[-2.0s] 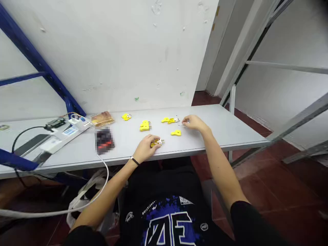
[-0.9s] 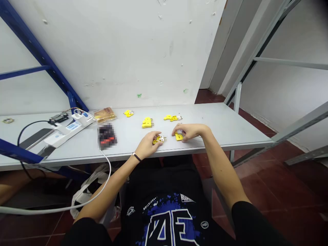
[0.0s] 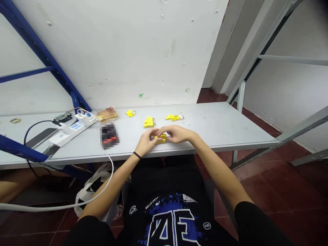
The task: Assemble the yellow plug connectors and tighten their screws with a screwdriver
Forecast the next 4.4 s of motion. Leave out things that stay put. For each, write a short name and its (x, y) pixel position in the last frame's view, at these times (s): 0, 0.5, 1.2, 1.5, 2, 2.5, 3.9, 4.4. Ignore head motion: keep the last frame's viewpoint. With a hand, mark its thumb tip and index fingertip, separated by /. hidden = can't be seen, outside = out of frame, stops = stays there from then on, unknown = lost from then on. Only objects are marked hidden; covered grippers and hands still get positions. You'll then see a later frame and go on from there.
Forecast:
small red-handled screwdriver: (170, 134) hidden hidden hidden (173, 131) (196, 119) (189, 120) (188, 120)
left hand: (162, 139)/(161, 131) (164, 140)/(163, 135) (163, 142)/(163, 137) (162, 138)/(163, 137) (164, 141)/(163, 136) stops
right hand: (168, 139)/(157, 139) (165, 141)/(164, 138) (164, 143)/(163, 140) (165, 140)/(163, 140) (168, 134)/(166, 134) (197, 116)/(192, 116) (187, 123)/(184, 124) (188, 120)/(181, 117)

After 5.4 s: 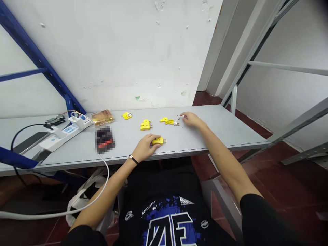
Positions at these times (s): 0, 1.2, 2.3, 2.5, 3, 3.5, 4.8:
small red-handled screwdriver: (183, 118) (220, 120) (173, 133) (172, 129) (168, 131) (168, 132) (165, 129)
left hand: (160, 145)/(161, 138) (158, 140)/(157, 133) (156, 139)/(157, 135) (156, 138)/(157, 136) (158, 138)/(159, 139) (158, 138)/(158, 139) (153, 137)/(155, 134)
right hand: (183, 119)/(180, 117) (204, 107)/(206, 106) (160, 133)/(159, 134) (178, 115)/(176, 120) (179, 118)/(178, 125) (179, 119)/(177, 127) (165, 126)/(166, 124)

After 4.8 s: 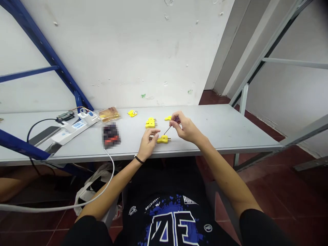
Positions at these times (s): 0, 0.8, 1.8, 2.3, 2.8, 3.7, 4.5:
small red-handled screwdriver: (170, 126) (167, 130) stops
left hand: (158, 134)/(160, 132) (162, 142)/(164, 135) stops
right hand: (171, 123)/(172, 122) (166, 128)/(167, 127) (163, 125)/(158, 123) (163, 124)/(161, 121) (165, 123)/(163, 120) (165, 123)/(162, 120) (164, 123)/(159, 119)

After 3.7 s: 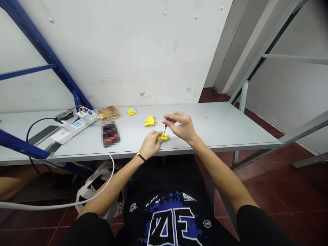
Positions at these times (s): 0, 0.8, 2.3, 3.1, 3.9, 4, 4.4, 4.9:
yellow plug body with metal pins: (163, 138) (163, 138) (150, 132) (152, 120) hidden hidden hidden hidden
yellow plug cover: (163, 137) (163, 136) (150, 130) (152, 119) hidden hidden hidden hidden
small red-handled screwdriver: (166, 127) (164, 128) (179, 115) (192, 114) (193, 115) stops
left hand: (162, 140)/(164, 133) (162, 140)/(164, 134) (149, 134)/(151, 129) (152, 131)/(156, 127) (160, 130)/(155, 130) (160, 131)/(154, 130) (160, 130)/(155, 127) (159, 129)/(154, 127)
right hand: (164, 121)/(162, 118) (163, 121)/(159, 117) (182, 106)/(182, 101) (194, 103)/(193, 100) (194, 105)/(192, 103) (194, 105)/(192, 103) stops

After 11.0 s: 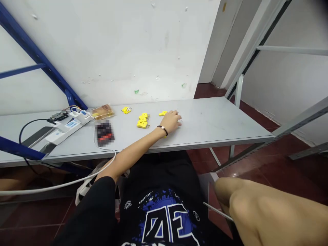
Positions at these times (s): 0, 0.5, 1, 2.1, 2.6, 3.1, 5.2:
small red-handled screwdriver: hidden hidden (296, 145) (178, 122) (174, 120) (171, 122) (167, 129)
small white plug insert: hidden hidden (178, 116) (156, 117) (157, 116) (157, 123) hidden
left hand: (180, 124)/(180, 121) (182, 119)/(182, 122) (179, 115)/(181, 116) (155, 117)/(156, 113) (160, 114)/(160, 113) (159, 122)/(159, 122) unknown

